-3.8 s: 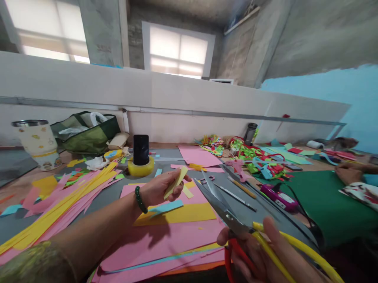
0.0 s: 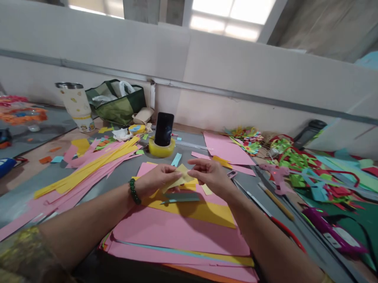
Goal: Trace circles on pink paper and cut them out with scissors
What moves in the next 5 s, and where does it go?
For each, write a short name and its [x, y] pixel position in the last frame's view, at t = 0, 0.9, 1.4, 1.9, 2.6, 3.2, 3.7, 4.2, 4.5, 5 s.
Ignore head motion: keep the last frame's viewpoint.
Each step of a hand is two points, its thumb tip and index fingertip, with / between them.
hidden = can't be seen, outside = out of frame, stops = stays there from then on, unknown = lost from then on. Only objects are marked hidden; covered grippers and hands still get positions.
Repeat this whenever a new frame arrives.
pale yellow paper strip with notched end: [183, 173] [185, 173] [183, 173] [180, 180] [182, 170] [184, 167] [182, 177] [183, 181] [183, 180] [182, 184]
left hand: [186, 172]/[183, 183] [183, 174]/[181, 185] [179, 171]/[176, 178] [174, 155]/[181, 172] [182, 172]/[180, 182] [181, 166]/[177, 173] [183, 178]/[178, 188] [184, 180]/[176, 194] [183, 184]/[176, 193] [184, 186]/[178, 195]
right hand: [188, 171]/[187, 164] [188, 170]/[187, 163] [190, 170]/[188, 170] [197, 175]/[192, 172] [192, 165]/[185, 168] [191, 168]/[191, 166] [187, 173]/[189, 173] [186, 177]/[190, 176] [187, 177]/[190, 175] [183, 179]/[187, 180]

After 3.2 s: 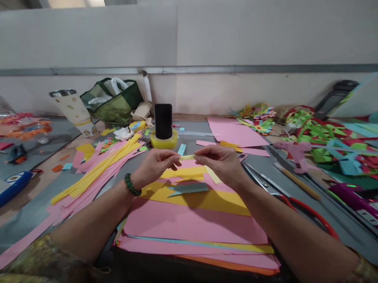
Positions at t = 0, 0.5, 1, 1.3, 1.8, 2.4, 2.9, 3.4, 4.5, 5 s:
pale yellow paper strip with notched end: [187, 158] [186, 169] [188, 172] [188, 171] [187, 176] stops
left hand: [183, 157]/[181, 164] [187, 170]/[184, 180] [188, 171]/[182, 186] [188, 175]/[183, 185] [189, 178]/[185, 187] [188, 177]/[185, 183] [188, 178]/[182, 183] [187, 179]/[182, 185] [191, 178]/[187, 184] [190, 176]/[188, 184]
right hand: [194, 158]/[194, 156] [191, 164]/[194, 163] [191, 167]/[195, 166] [192, 168]/[196, 165] [188, 170]/[193, 171] [188, 173]/[194, 169] [189, 175]/[194, 170] [188, 175]/[194, 171] [185, 173]/[190, 173] [187, 175]/[193, 170]

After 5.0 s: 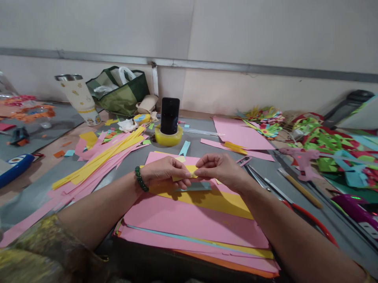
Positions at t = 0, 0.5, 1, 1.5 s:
pale yellow paper strip with notched end: [193, 173] [191, 174] [194, 167] [199, 145]
left hand: [196, 174]/[192, 181] [197, 174]/[192, 183] [191, 169]/[185, 172] [188, 155]/[186, 152]
right hand: [193, 173]/[198, 168] [191, 173]/[196, 169] [200, 166]/[205, 163] [211, 150]/[216, 147]

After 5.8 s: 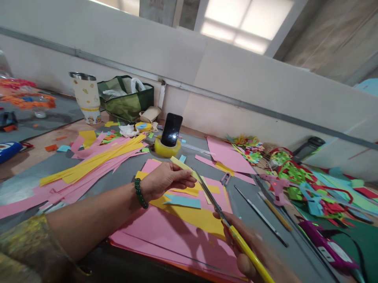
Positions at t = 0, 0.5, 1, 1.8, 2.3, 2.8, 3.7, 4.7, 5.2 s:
red and yellow handled scissors: [224, 218] [224, 217] [224, 218] [260, 228] [287, 237] stops
pale yellow paper strip with notched end: [183, 165] [184, 165] [184, 165] [187, 171] [194, 183] [194, 179] [221, 166] [213, 169] [229, 173]
plain pale yellow paper strip: hidden hidden hidden hidden hidden [182, 192] [175, 173] [170, 175] [170, 175]
left hand: [195, 172]/[194, 178] [194, 172]/[194, 178] [196, 172]/[194, 178] [191, 183]/[187, 193] [199, 194]/[190, 196] [198, 187]/[196, 194] [177, 175]/[174, 171] [182, 193]/[185, 195] [167, 167]/[171, 166]

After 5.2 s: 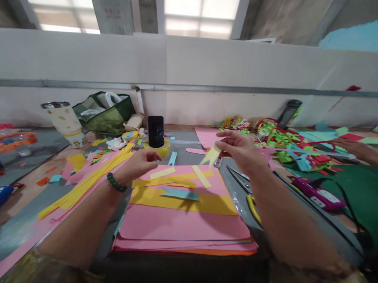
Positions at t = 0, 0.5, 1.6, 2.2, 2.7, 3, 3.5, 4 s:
pale yellow paper strip with notched end: [211, 155] [220, 183] [207, 178] stops
light blue notched paper strip: [182, 194] [182, 194] [182, 195] [185, 200] [182, 199] [180, 203] [194, 185] [183, 181]
golden yellow notched paper strip: [182, 185] [182, 185] [193, 188] [187, 190] [187, 190] [188, 191] [204, 182] [209, 194]
left hand: [157, 167]/[161, 165] [173, 182]/[171, 183] [175, 193]/[171, 195] [191, 186]/[191, 199] [190, 187]/[190, 198] [190, 196]/[187, 201] [196, 192]/[183, 199] [184, 180]/[180, 186]
right hand: [214, 146]/[214, 140] [209, 174]/[210, 176] [203, 184]/[204, 186] [194, 187]/[197, 181] [194, 184]/[193, 173] [192, 185]/[190, 174] [197, 186]/[198, 179] [212, 183]/[213, 174]

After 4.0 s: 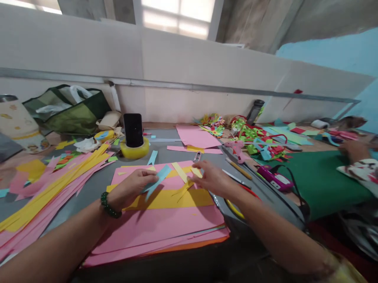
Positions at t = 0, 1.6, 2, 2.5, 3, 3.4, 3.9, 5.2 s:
light blue notched paper strip: [159, 179] [163, 196] stops
golden yellow notched paper strip: [185, 189] [175, 184] stops
pink hot glue gun: [236, 150] hidden [185, 196] [191, 182] [192, 179] [189, 190] [186, 195] [213, 176]
left hand: [163, 177]/[159, 184] [147, 249]/[154, 232] [149, 259]/[151, 233] [152, 264]/[154, 230] [152, 266]/[154, 231] [153, 268]/[151, 232] stops

